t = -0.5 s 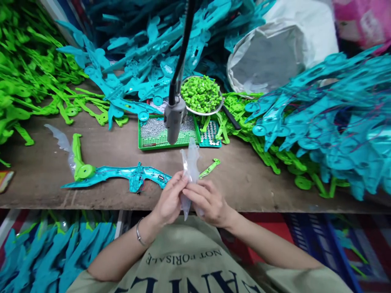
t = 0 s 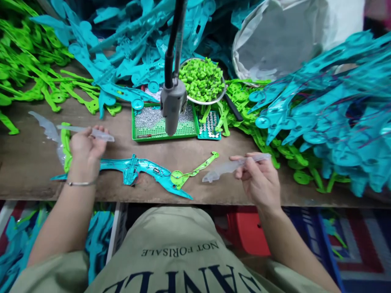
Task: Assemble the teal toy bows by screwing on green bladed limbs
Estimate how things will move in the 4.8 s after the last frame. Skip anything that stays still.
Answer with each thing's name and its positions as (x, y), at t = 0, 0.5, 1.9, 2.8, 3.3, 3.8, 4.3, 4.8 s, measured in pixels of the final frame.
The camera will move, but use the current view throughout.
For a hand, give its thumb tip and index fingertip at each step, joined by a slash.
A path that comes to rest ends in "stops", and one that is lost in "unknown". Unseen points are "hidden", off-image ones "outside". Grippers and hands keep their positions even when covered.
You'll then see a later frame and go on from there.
translucent plastic blade: (235, 166) (229, 172) (203, 172) (198, 175) stops
translucent plastic blade: (136, 141) (107, 123) stops
right hand: (248, 158)/(248, 157) (234, 168)/(237, 166) (216, 155)/(219, 159) (211, 157)/(220, 156) (212, 158)/(220, 156) (209, 158)/(219, 153) (206, 162)/(215, 153) (203, 166)/(216, 150)

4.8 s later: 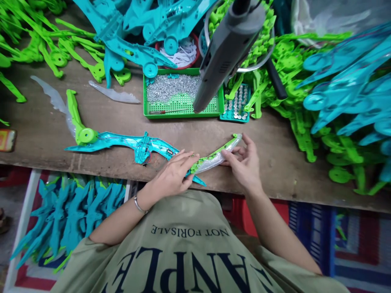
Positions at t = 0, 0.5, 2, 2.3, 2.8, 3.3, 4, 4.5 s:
left hand: (191, 174)/(203, 156) (193, 173)/(203, 163) (188, 171)/(203, 158) (182, 171)/(199, 167) (179, 168)/(192, 165) stops
right hand: (222, 150)/(239, 132) (224, 151)/(236, 136) (248, 118)/(241, 118) (313, 64)/(298, 61) (279, 88)/(268, 86) (262, 110)/(253, 113) (254, 126)/(248, 117) (260, 123)/(253, 118)

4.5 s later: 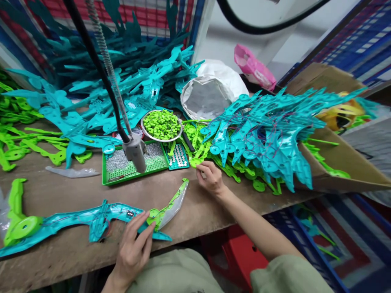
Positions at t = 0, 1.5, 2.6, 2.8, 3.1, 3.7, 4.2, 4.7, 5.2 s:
green bow limb half: (202, 152) (215, 154) (200, 213) (178, 197) (182, 198) (191, 202) (183, 190) stops
left hand: (146, 230)/(156, 224) (143, 234)/(154, 229) (153, 224)/(154, 223) (159, 220)/(160, 221) (159, 217)/(161, 220) (158, 215)/(160, 218) (159, 217)/(161, 218) (161, 237)/(159, 225) (169, 239)/(161, 220)
right hand: (198, 169)/(194, 167) (226, 153)/(229, 148) (199, 184)/(195, 179) (177, 198)/(177, 199) (170, 207)/(171, 209) (171, 208)/(167, 214) (174, 210)/(170, 218) stops

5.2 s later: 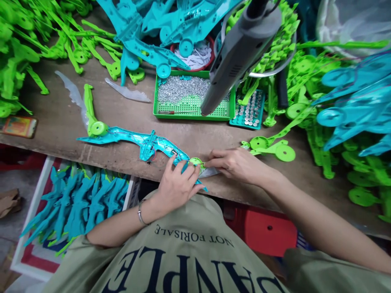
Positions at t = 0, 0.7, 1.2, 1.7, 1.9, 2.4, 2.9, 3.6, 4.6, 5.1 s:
green bow limb half: (272, 150) (272, 150) (281, 168) (289, 186) (268, 177) (217, 157) (218, 155) (219, 154) (217, 154) (214, 159)
left hand: (202, 185)/(199, 166) (201, 183)/(201, 164) (201, 183)/(200, 166) (202, 183)/(200, 169) (190, 172)/(193, 167) (192, 161)/(189, 164) (190, 162)/(189, 166) (199, 165)/(200, 166) (194, 159)/(194, 163) (192, 159)/(190, 164)
right hand: (217, 163)/(207, 168) (216, 164)/(206, 168) (249, 155)/(227, 141) (272, 148)/(264, 144) (239, 155)/(237, 150) (209, 160)/(206, 162) (209, 163)/(205, 163) (214, 161)/(209, 162) (213, 162)/(206, 163) (212, 162)/(199, 166)

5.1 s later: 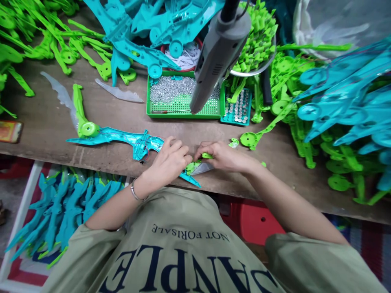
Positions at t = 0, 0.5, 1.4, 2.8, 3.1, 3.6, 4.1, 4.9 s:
green bow limb half: (208, 155) (257, 158) (258, 161) stops
left hand: (186, 157)/(185, 162) (179, 155)/(180, 158) (179, 156)/(179, 160) (180, 159)/(176, 159) (174, 155)/(171, 159) (171, 152)/(171, 156) (172, 150)/(171, 152) (169, 155)/(171, 157)
right hand: (206, 159)/(193, 163) (209, 161)/(190, 164) (210, 161)/(191, 164) (208, 160)/(191, 163) (209, 161)/(191, 164) (208, 160)/(189, 162) (206, 160)/(183, 162) (204, 160)/(184, 163)

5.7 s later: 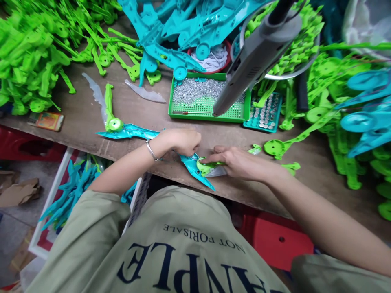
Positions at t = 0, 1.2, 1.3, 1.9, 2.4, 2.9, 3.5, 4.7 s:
green bow limb half: (288, 168) (288, 168) (288, 168) (288, 168) (272, 162) (259, 157) (225, 153) (222, 152)
left hand: (188, 152)/(189, 157) (188, 152)/(190, 154) (189, 151)/(191, 153) (193, 151)/(196, 147) (192, 146)/(193, 149) (208, 156)/(205, 159) (208, 161)/(207, 159) (206, 173)/(210, 160)
right hand: (222, 163)/(200, 163) (203, 171)/(195, 162) stops

